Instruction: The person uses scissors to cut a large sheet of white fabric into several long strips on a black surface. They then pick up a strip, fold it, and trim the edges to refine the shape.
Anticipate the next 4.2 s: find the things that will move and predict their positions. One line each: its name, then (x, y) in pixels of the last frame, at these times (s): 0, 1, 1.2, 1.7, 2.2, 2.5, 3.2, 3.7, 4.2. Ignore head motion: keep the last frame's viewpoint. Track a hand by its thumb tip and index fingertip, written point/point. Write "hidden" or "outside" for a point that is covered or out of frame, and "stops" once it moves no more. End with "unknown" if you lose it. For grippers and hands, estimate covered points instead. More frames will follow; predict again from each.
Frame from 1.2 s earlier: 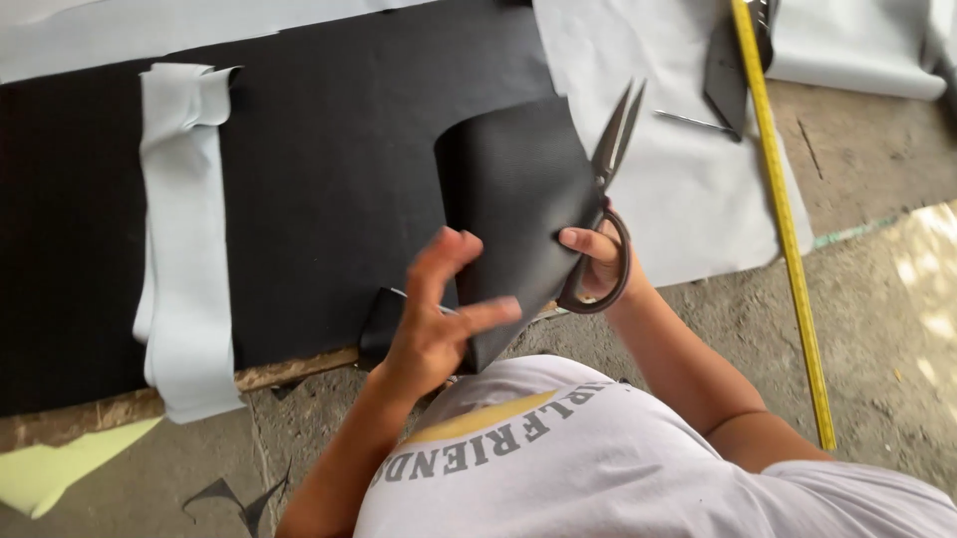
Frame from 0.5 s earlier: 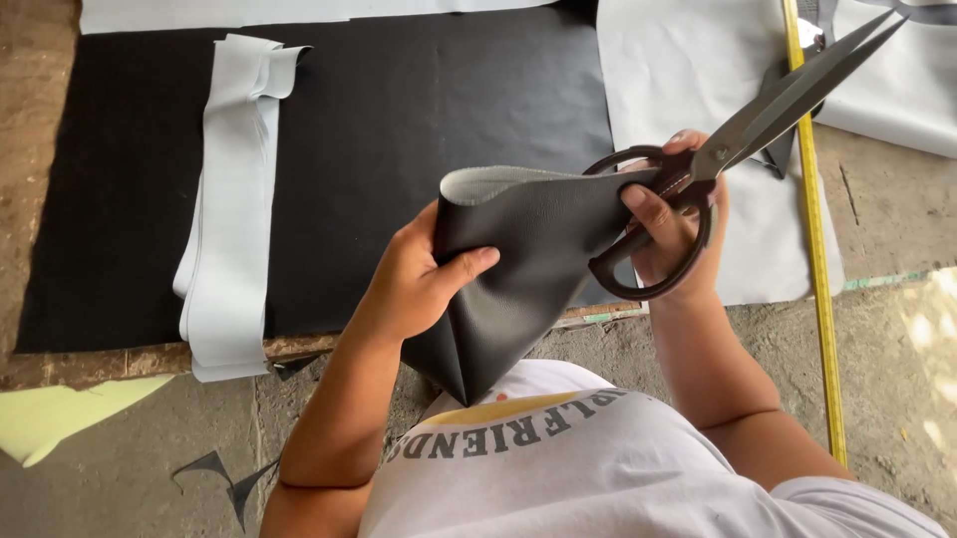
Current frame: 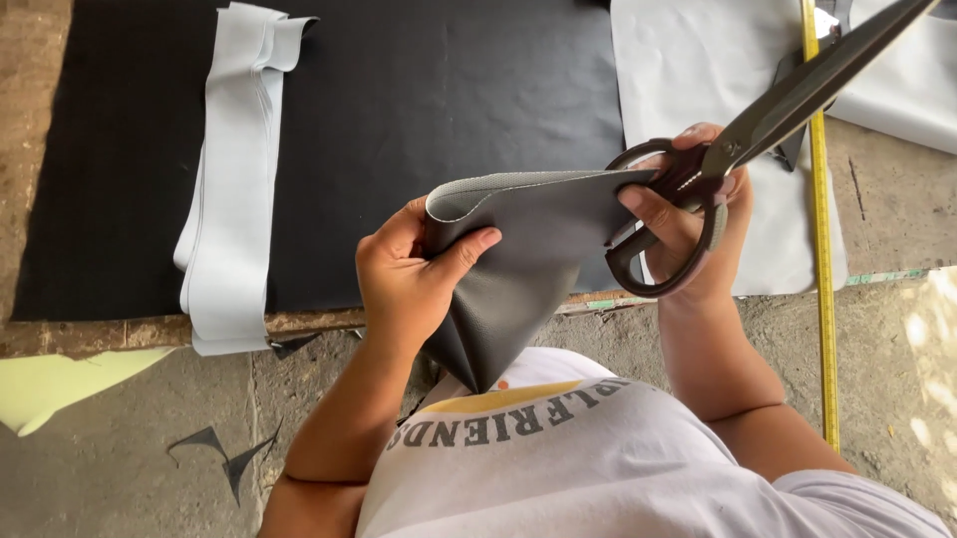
black leather piece with white backing: (516, 262) (481, 263) (476, 263) (384, 243) outside (288, 494) (422, 306) (455, 275) (400, 294)
large scissors with maroon handles: (718, 161) (661, 162) (654, 160) (554, 133) (240, 374) (356, 308) (541, 210) (595, 202) (515, 279)
left hand: (497, 236)/(465, 203) (451, 224)/(430, 213) (450, 229)/(428, 214) (326, 228)/(286, 197) unknown
right hand: (617, 194)/(683, 148) (572, 196)/(630, 149) (564, 194)/(626, 142) (481, 184)/(516, 124) (260, 482)/(218, 409) (337, 386)/(324, 325) (481, 261)/(510, 207) (526, 243)/(569, 198) (493, 328)/(500, 266)

